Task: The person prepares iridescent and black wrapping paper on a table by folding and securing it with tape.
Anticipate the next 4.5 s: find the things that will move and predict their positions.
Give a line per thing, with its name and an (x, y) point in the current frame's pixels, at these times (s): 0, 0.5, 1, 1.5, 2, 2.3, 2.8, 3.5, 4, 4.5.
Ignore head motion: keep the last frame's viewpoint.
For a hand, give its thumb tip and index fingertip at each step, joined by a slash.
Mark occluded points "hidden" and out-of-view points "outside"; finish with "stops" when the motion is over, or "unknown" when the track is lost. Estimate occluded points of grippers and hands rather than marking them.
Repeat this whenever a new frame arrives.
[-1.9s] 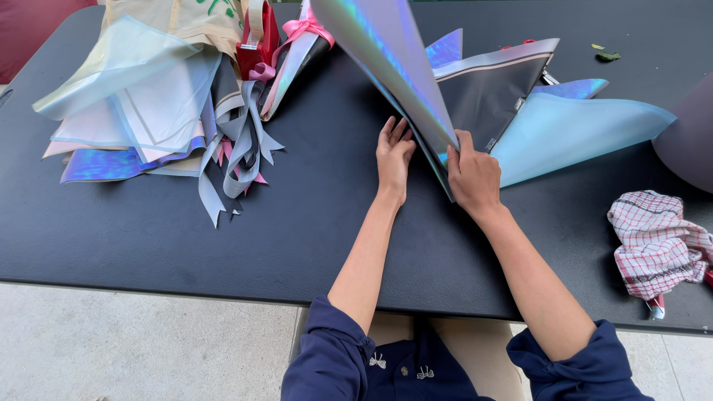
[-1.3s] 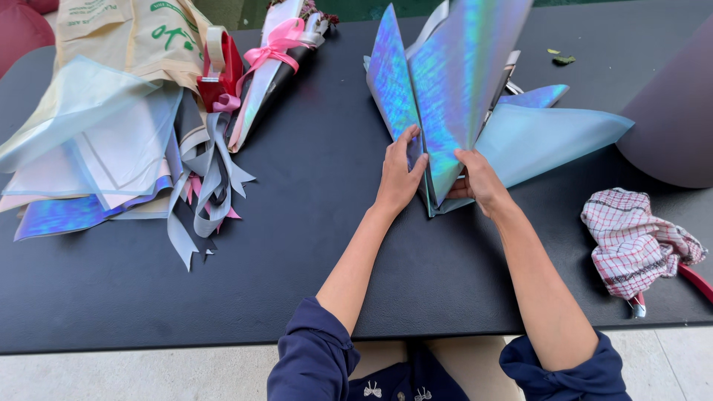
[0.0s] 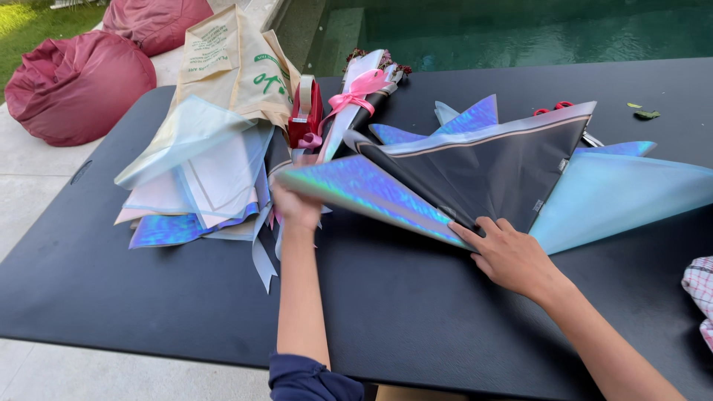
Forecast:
piece of clear tape: hidden hidden hidden hidden hidden hidden hidden (309, 140) (345, 154) (417, 191)
left hand: (271, 175)/(285, 158) (395, 198)/(404, 184) (426, 227)/(420, 198) (367, 190)/(375, 174) (353, 188)/(356, 173) (353, 189)/(355, 173) (358, 190)/(357, 177) (357, 193)/(356, 181) (341, 170)/(347, 173) (416, 190)/(417, 189)
right hand: (476, 254)/(458, 226) (477, 260)/(450, 231) (472, 259)/(451, 227) (355, 158)/(350, 157) (317, 116)/(323, 120) (312, 113)/(327, 115) (306, 128)/(315, 128) (312, 142)/(310, 140) (349, 148)/(347, 149) (423, 196)/(420, 196)

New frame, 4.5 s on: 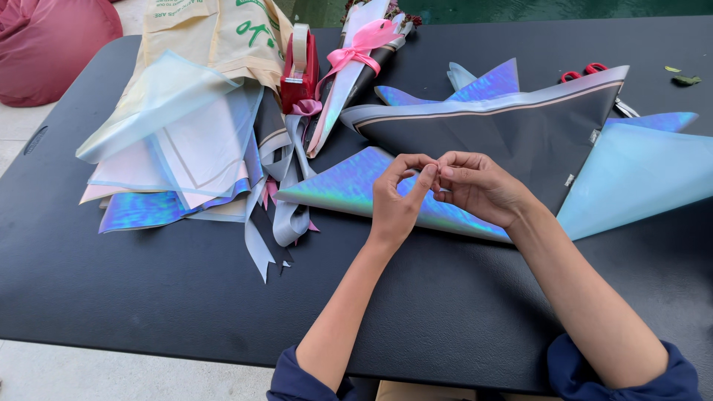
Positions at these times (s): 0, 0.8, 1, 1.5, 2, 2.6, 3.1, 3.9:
layered iridescent and black wrapping paper: (518, 154) (518, 154) (518, 154) (518, 154) (512, 141) (531, 127) (547, 124) (560, 134)
piece of clear tape: (437, 167) (434, 168) (434, 166) hidden hidden hidden hidden (535, 148)
left hand: (437, 166)/(437, 165) (434, 169)/(435, 169) (431, 167)/(434, 170) (448, 254)/(433, 232) (487, 219)/(465, 182) (499, 187)/(476, 172) (523, 194)/(514, 167) (528, 204)/(521, 175)
right hand: (443, 172)/(439, 172) (441, 170)/(439, 173) (441, 166)/(438, 166) (495, 198)/(510, 161) (495, 220)/(511, 188) (528, 203)/(554, 178) (547, 202)/(594, 176) (539, 145)/(541, 141)

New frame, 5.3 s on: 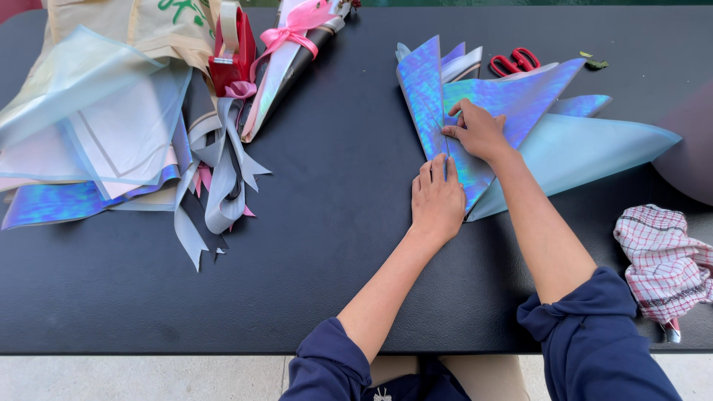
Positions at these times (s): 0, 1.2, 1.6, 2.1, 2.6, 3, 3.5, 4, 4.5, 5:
layered iridescent and black wrapping paper: (496, 123) (495, 120) (494, 119) (494, 125) (498, 123) (499, 126) (499, 129) (504, 125) (502, 126) (465, 134)
left hand: (458, 188)/(449, 162) (458, 188)/(449, 163) (458, 188)/(449, 162) (458, 188)/(449, 162) (459, 184)/(451, 160) (463, 190)/(454, 166) (461, 191)/(453, 166) (460, 185)/(454, 160) (411, 152)/(398, 130) (439, 177)/(440, 148)
right hand: (441, 133)/(453, 115) (451, 125)/(445, 113) (449, 124)/(441, 109) (449, 134)/(451, 120) (459, 123)/(453, 122) (455, 136)/(462, 128) (457, 128)/(459, 126) (516, 141)/(566, 112) (446, 134)/(491, 76) (458, 173)/(463, 150)

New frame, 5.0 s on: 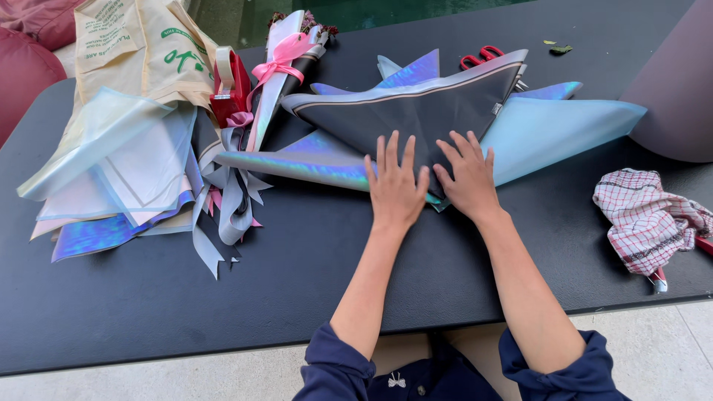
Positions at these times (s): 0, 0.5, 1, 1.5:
left hand: (417, 169)/(413, 143) (437, 189)/(416, 161) (442, 186)/(423, 158) (448, 187)/(434, 159)
right hand: (437, 165)/(439, 143) (448, 164)/(464, 146) (523, 149)/(584, 149) (525, 145)/(555, 140)

